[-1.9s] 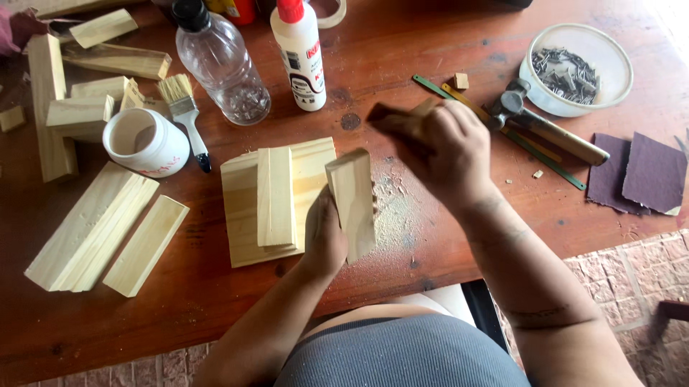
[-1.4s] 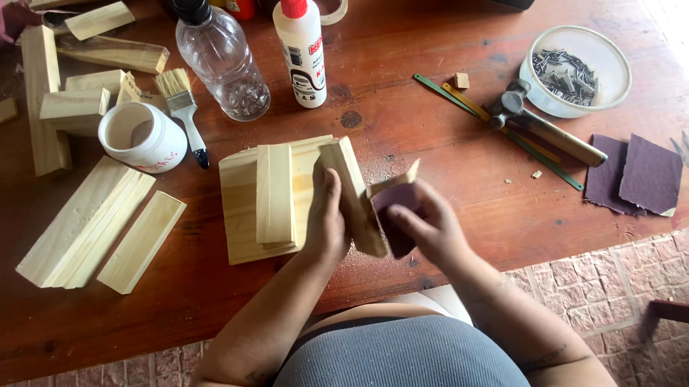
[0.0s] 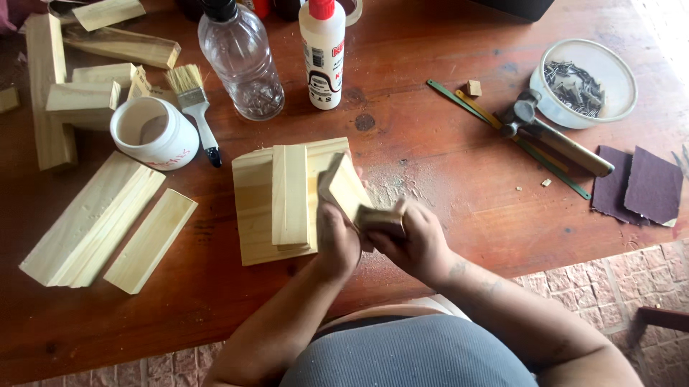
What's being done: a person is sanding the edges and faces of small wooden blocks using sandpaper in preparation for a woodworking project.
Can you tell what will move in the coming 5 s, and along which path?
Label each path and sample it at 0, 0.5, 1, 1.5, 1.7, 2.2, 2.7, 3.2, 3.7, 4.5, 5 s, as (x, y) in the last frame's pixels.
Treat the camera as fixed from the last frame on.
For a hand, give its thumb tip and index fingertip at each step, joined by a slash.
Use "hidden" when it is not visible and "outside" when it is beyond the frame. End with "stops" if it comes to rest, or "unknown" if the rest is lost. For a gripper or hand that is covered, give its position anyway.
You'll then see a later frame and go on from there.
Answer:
pale wooden slat: (347, 193) (343, 193) (357, 195) (375, 213) (380, 212) (361, 198) (368, 209) (368, 200) (382, 209) (403, 213) (351, 174)
folded purple sandpaper: (382, 220) (385, 218) (430, 221) (419, 208) (429, 218) (430, 221) (441, 213) (428, 224) (424, 202) (456, 175) (456, 193)
left hand: (319, 211)/(349, 168) (317, 205)/(349, 170) (343, 176)/(343, 157) (379, 197)/(385, 191) (383, 201)/(383, 193) (349, 181)/(350, 159) (368, 176)/(340, 151) (346, 175)/(352, 165) (384, 186)/(387, 193) (416, 193)/(407, 195) (335, 157)/(336, 155)
right hand: (367, 232)/(397, 222) (369, 231)/(395, 220) (416, 223)/(420, 210) (402, 216)/(404, 205) (414, 223)/(406, 219) (425, 222)/(424, 216) (454, 191)/(435, 211) (423, 219)/(417, 210) (409, 202)/(405, 193) (441, 173)/(436, 160) (438, 188)/(441, 182)

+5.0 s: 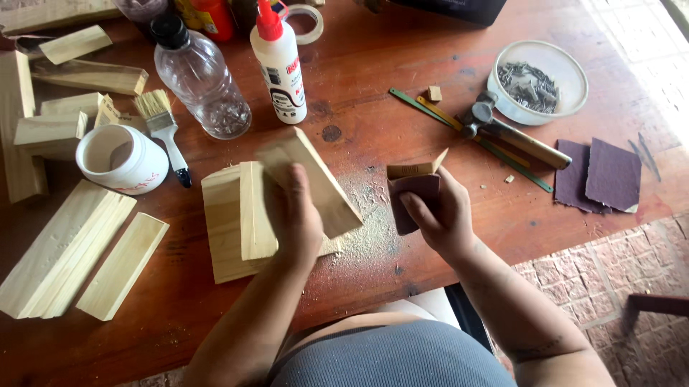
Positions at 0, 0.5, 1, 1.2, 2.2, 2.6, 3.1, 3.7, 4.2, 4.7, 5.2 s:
pale wooden slat: (312, 185) (308, 207) (342, 240) (353, 243) (341, 236) (355, 234) (353, 229) hidden hidden (346, 225) (341, 227)
folded purple sandpaper: (413, 196) (392, 212) (362, 225) (374, 234) (360, 250) (396, 206) (392, 202) (361, 240) (359, 231) (367, 196) (376, 197)
short wooden sanding block: hidden hidden (364, 218) (376, 231) (358, 243) (400, 203) (396, 200) (363, 236) (363, 227) (372, 194) (379, 194)
left hand: (294, 170)/(297, 167) (304, 191)/(304, 190) (374, 236)/(364, 230) (380, 240)/(368, 238) (361, 250)/(349, 249) (360, 242)/(343, 245) (356, 237)/(339, 240) (360, 248)/(345, 255) (352, 247)/(337, 247) (351, 234)/(330, 239) (344, 234)/(327, 239)
right hand: (396, 192)/(399, 186) (374, 231)/(389, 226) (356, 240)/(390, 209) (372, 249)/(401, 219) (343, 272)/(362, 231) (391, 228)/(431, 197) (385, 222)/(427, 193) (356, 265)/(383, 224) (350, 253)/(387, 211) (361, 216)/(393, 187) (367, 216)/(400, 187)

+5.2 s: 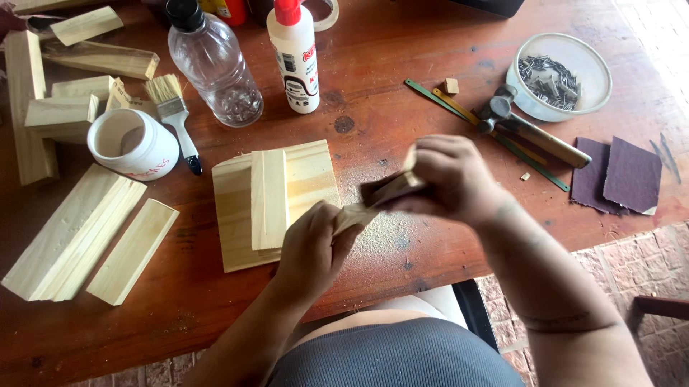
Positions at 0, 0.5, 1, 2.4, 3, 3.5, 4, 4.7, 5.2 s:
pale wooden slat: (353, 218) (313, 220) (295, 195) (384, 226) (362, 238) (367, 243) (361, 238) (352, 245) (351, 229)
folded purple sandpaper: (392, 188) (413, 182) (410, 199) (454, 182) (404, 212) (389, 215) (380, 206) (422, 186) (434, 172)
left hand: (356, 226)/(339, 230) (313, 216)/(309, 213) (249, 184)/(250, 162) (379, 243)/(372, 231) (364, 252)/(354, 246) (380, 242)/(364, 240) (372, 244)/(354, 243) (354, 242)/(355, 237) (339, 233)/(353, 213)
right hand: (382, 208)/(417, 179) (397, 205)/(425, 191) (423, 162)/(397, 194) (439, 199)/(437, 181) (404, 235)/(432, 214) (384, 236)/(414, 205) (376, 229)/(400, 195) (434, 154)/(404, 179) (441, 168)/(424, 155)

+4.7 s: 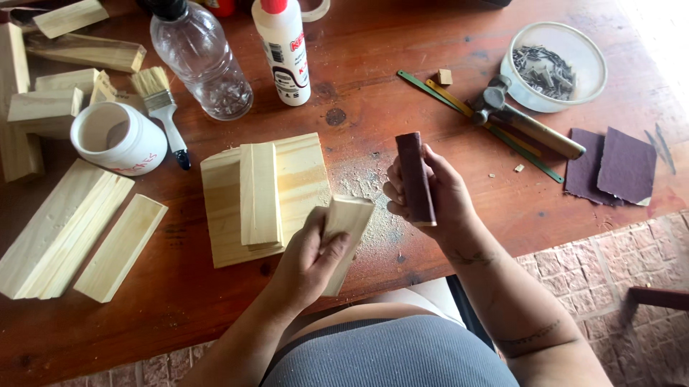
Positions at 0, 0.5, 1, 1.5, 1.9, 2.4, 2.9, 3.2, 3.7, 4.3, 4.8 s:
pale wooden slat: (343, 239) (341, 222) (346, 229) (353, 226) (358, 225) (355, 224) (356, 229) (322, 206) (321, 204) (320, 207) (340, 212)
folded purple sandpaper: (415, 178) (427, 164) (366, 204) (371, 205) (380, 176) (384, 177) (411, 180) (388, 178) (359, 205) (362, 205) (373, 216)
short wooden sanding block: hidden hidden hidden hidden hidden hidden hidden (396, 180) (393, 214) (499, 164) (500, 176)
left hand: (345, 235)/(347, 230) (328, 226)/(344, 205) (363, 245)/(349, 200) (364, 250)/(350, 207) (366, 251)/(351, 210) (365, 247)/(348, 204) (363, 253)/(354, 210) (358, 237)/(331, 188) (335, 209)/(326, 183) (338, 207)/(317, 171) (366, 217)/(351, 173)
right hand: (426, 145)/(396, 171) (433, 159)/(417, 147) (373, 236)/(362, 188) (386, 235)/(373, 188) (393, 193)/(378, 158) (399, 197)/(390, 158) (426, 187)/(405, 155) (401, 194)/(394, 163) (397, 203)/(380, 171) (483, 171)/(496, 139) (398, 220)/(379, 201)

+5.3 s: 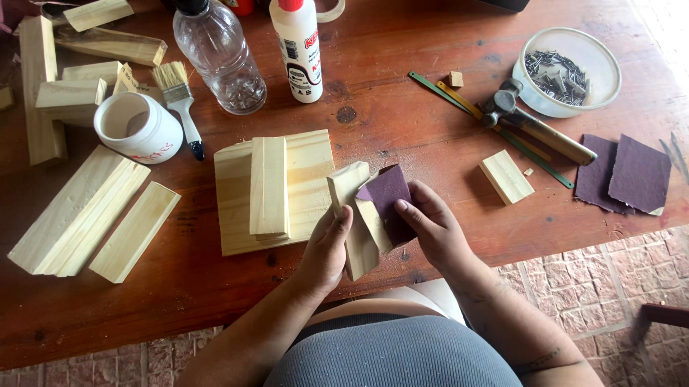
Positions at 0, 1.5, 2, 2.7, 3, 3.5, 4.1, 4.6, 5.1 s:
pale wooden slat: (353, 220) (343, 212) (342, 208) (350, 209) (355, 212) (340, 203) (341, 197) (333, 195) (334, 201)
folded purple sandpaper: (385, 206) (366, 201) (372, 192) (368, 198) (373, 204) (371, 208) (363, 218) (351, 223) (358, 210)
left hand: (350, 203)/(361, 179) (377, 210)/(368, 177) (347, 198)/(348, 194) (363, 216)/(352, 181) (371, 227)/(358, 185) (334, 203)/(339, 181) (331, 188)/(336, 170) (322, 191)/(354, 171) (325, 202)/(339, 185)
right hand: (396, 205)/(387, 193) (383, 228)/(388, 175) (406, 182)/(431, 152) (379, 219)/(382, 169) (374, 227)/(384, 168) (354, 281)/(347, 214) (355, 269)/(345, 222) (336, 288)/(337, 193) (367, 238)/(351, 205)

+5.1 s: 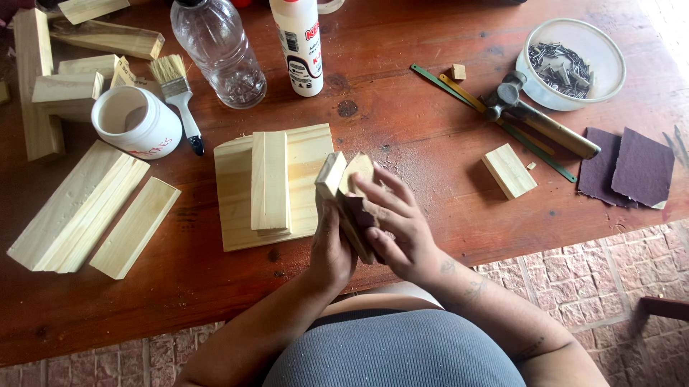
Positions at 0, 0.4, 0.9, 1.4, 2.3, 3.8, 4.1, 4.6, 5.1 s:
pale wooden slat: (336, 196) (327, 194) (325, 196) (327, 193) (301, 191) (135, 209) (130, 225) stops
folded purple sandpaper: (360, 204) (359, 197) (364, 215) (364, 216) (407, 176) (402, 182) (403, 187) (410, 195) (415, 174)
pale wooden slat: (270, 180) (270, 180) (270, 180) (270, 180) (270, 180) (270, 180) (270, 180) (261, 161) (291, 167)
left hand: (326, 196)/(340, 179) (325, 200)/(341, 169) (308, 199)/(327, 166) (310, 192)/(338, 167) (284, 174)/(293, 152) (170, 212)/(128, 187) (209, 195)/(190, 177) (265, 192)/(239, 155) (270, 182)/(300, 155)
right hand: (369, 232)/(353, 199) (358, 249)/(342, 203) (366, 259)/(346, 221) (365, 255)/(351, 218) (421, 190)/(412, 155) (438, 165)/(409, 159) (423, 178)/(412, 161) (430, 190)/(390, 153) (436, 185)/(401, 149)

